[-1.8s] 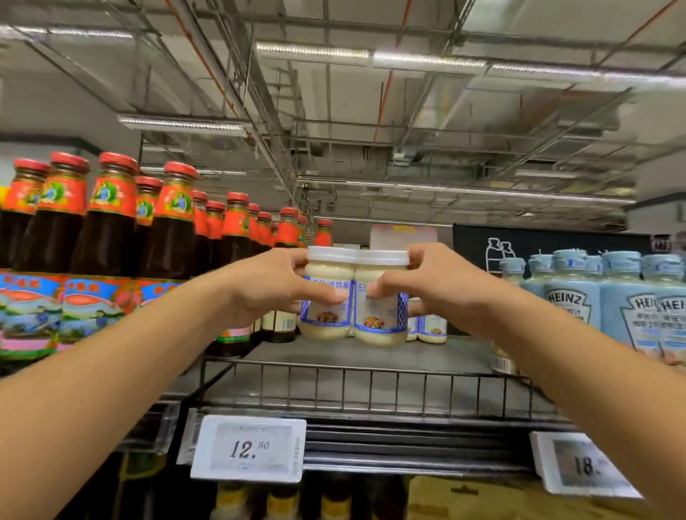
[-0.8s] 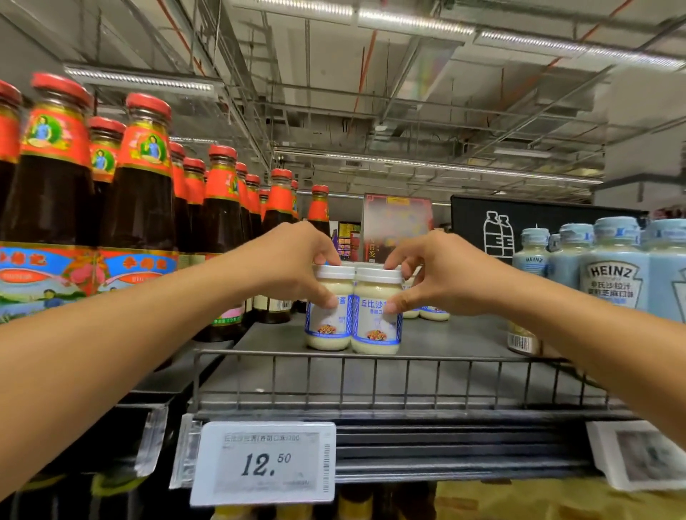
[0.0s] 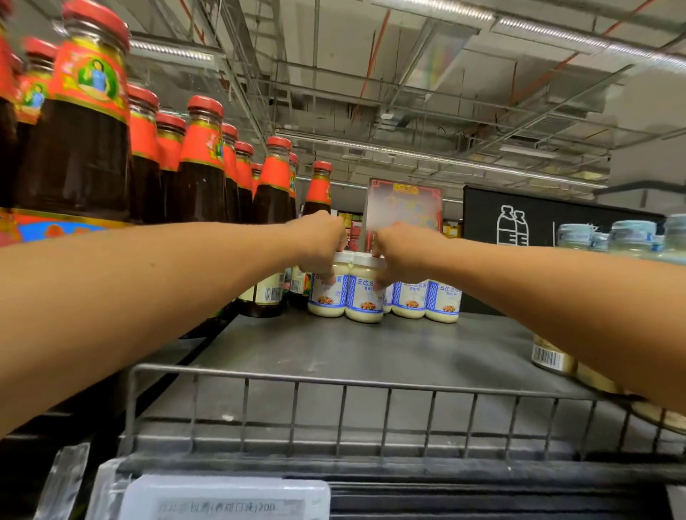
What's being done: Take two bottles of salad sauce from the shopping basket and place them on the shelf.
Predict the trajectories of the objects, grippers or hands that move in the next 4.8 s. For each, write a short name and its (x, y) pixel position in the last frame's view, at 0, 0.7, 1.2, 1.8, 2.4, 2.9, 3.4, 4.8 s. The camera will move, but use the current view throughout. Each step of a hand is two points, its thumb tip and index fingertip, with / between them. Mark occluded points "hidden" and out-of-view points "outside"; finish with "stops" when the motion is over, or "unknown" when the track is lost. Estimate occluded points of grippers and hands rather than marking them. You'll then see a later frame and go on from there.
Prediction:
left hand: (337, 286)/(330, 252) (369, 263)/(366, 241) (384, 227)/(380, 206) unknown
right hand: (370, 292)/(378, 260) (358, 252)/(367, 233) (377, 225)/(404, 197) unknown

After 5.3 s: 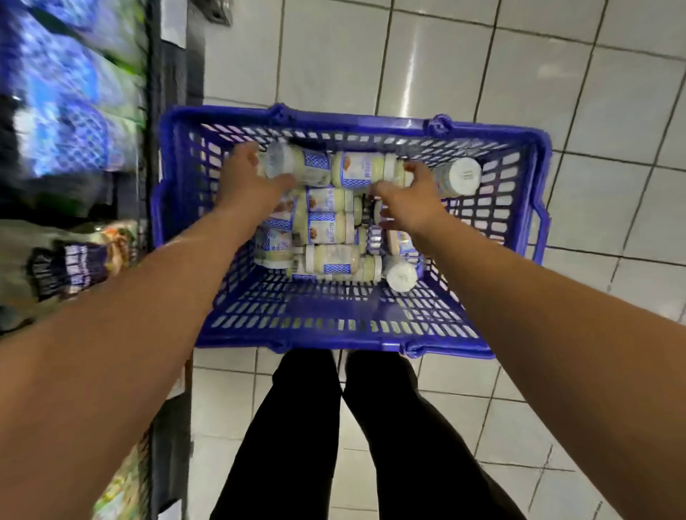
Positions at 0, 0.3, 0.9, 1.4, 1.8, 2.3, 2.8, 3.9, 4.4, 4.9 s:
white-lidded salad sauce jar: (298, 164) (299, 163) (314, 186) (338, 232) (395, 225) hidden hidden hidden hidden hidden
white-lidded salad sauce jar: (367, 169) (363, 168) (384, 193) (403, 237) (589, 286) hidden hidden hidden hidden hidden
left hand: (295, 178)/(262, 150) (311, 179)/(273, 151) (329, 202)/(307, 161) (362, 197)/(364, 201) (469, 279)/(432, 192) unknown
right hand: (369, 188)/(396, 171) (356, 167)/(391, 163) (373, 201)/(414, 164) (403, 218)/(380, 218) outside/(557, 194) unknown

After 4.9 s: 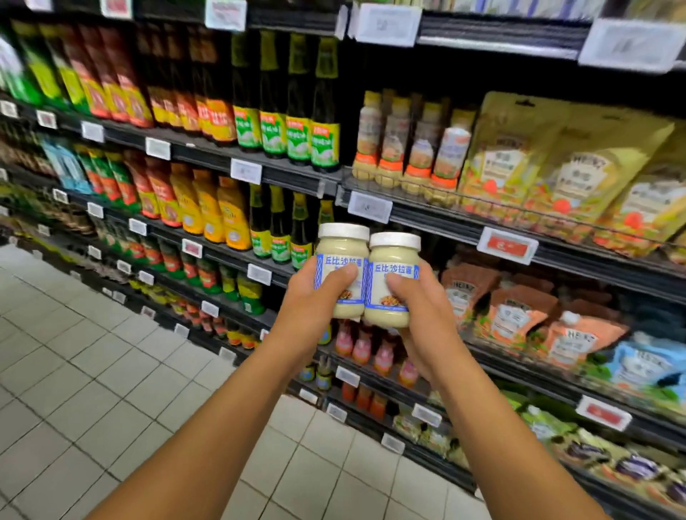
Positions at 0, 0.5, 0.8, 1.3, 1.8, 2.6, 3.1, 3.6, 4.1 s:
white-lidded salad sauce jar: (341, 270) (329, 58) outside outside outside outside outside (538, 4) (532, 5)
white-lidded salad sauce jar: (391, 280) (374, 57) outside outside outside outside outside outside (567, 2)
left hand: (352, 269)/(357, 260) (331, 47)/(343, 54) outside outside outside outside (530, 1)/outside (540, 3)/outside outside
right hand: (385, 277)/(382, 262) (365, 49)/(377, 51) outside outside outside outside outside (575, 1)/outside outside

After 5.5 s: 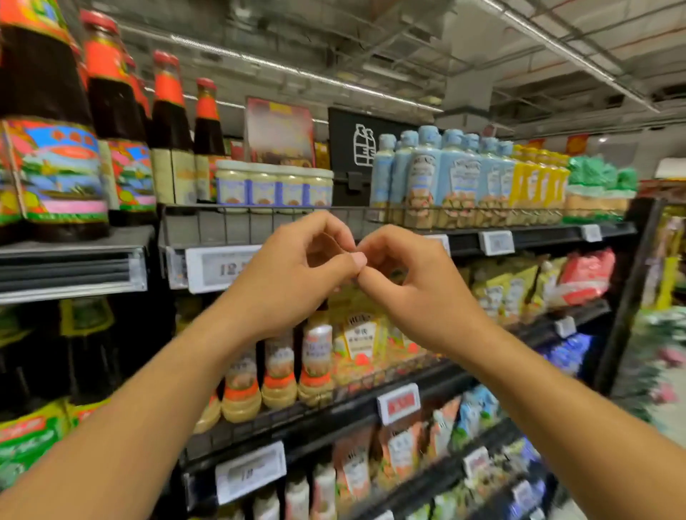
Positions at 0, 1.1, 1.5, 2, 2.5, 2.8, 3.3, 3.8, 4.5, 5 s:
left hand: (364, 258)/(355, 253) outside outside outside outside outside/(656, 519) outside outside outside outside
right hand: (353, 265)/(353, 268) outside outside outside outside outside outside outside outside outside

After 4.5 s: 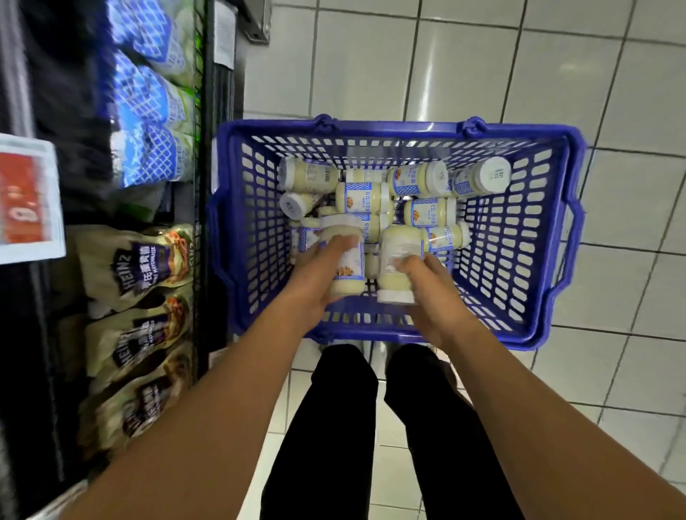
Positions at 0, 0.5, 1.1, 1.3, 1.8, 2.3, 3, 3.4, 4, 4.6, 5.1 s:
white-lidded salad sauce jar: (342, 255) (348, 281) hidden hidden hidden hidden hidden hidden hidden hidden hidden
white-lidded salad sauce jar: (400, 264) (539, 324) hidden hidden hidden hidden hidden hidden hidden hidden hidden
left hand: (357, 238)/(349, 241) (376, 240)/(375, 231) unknown
right hand: (390, 262)/(397, 255) (490, 401)/(499, 221) unknown

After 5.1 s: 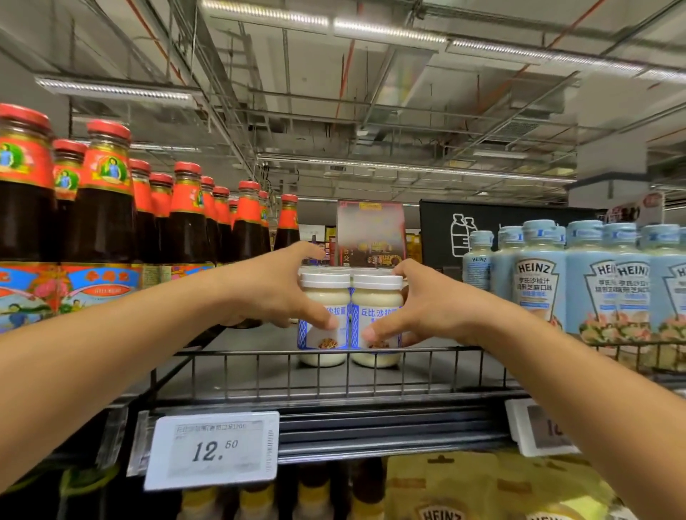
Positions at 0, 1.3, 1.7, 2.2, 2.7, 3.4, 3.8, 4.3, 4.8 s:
white-lidded salad sauce jar: (324, 318) (284, 305) (288, 302) (282, 302) (281, 302) (275, 307) (275, 307) hidden hidden
white-lidded salad sauce jar: (377, 321) (378, 304) (334, 301) (315, 301) (315, 300) (295, 318) hidden hidden hidden
left hand: (337, 328)/(329, 262) (289, 306)/(295, 264) (291, 302)/(300, 262) (278, 299)/(290, 265) (280, 301)/(290, 258) (351, 281)/(356, 261) (524, 339)/(516, 301) outside unknown
right hand: (364, 343)/(378, 289) (379, 302)/(371, 270) (336, 299)/(332, 268) (316, 299)/(314, 267) (316, 298)/(316, 266) (338, 276)/(355, 278) (541, 351)/(547, 359) unknown

